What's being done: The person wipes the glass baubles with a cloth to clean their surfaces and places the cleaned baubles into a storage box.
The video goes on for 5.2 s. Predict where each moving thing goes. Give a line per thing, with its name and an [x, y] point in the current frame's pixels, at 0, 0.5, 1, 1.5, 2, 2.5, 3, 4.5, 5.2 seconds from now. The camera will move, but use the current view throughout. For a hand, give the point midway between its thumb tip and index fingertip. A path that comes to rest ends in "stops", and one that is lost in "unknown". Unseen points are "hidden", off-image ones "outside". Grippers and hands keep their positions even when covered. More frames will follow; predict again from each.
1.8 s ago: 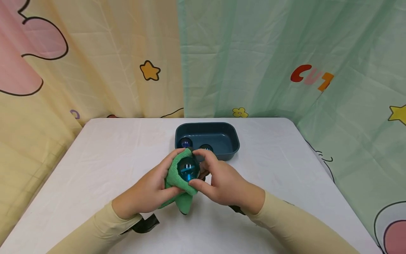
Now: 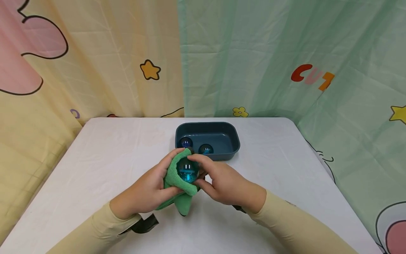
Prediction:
right hand: [190, 171] [190, 172] [191, 170] [188, 170] [191, 174] [190, 170] [191, 168] [190, 179] [193, 178]

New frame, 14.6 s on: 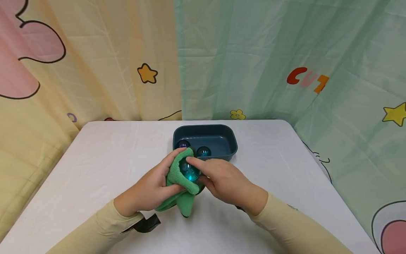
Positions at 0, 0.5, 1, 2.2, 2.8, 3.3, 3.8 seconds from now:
green cleaning cloth: [178, 182] [180, 184] [180, 185] [129, 164] [159, 172] [152, 181] [152, 181]
large teal glass bauble: [190, 169] [192, 171] [191, 171] [220, 135] [216, 136] [216, 139] [215, 142]
left hand: [187, 166] [189, 168] [187, 169] [134, 157] [160, 167] [154, 174] [156, 178]
right hand: [191, 171] [192, 171] [189, 173] [218, 137] [214, 137] [214, 140] [212, 143]

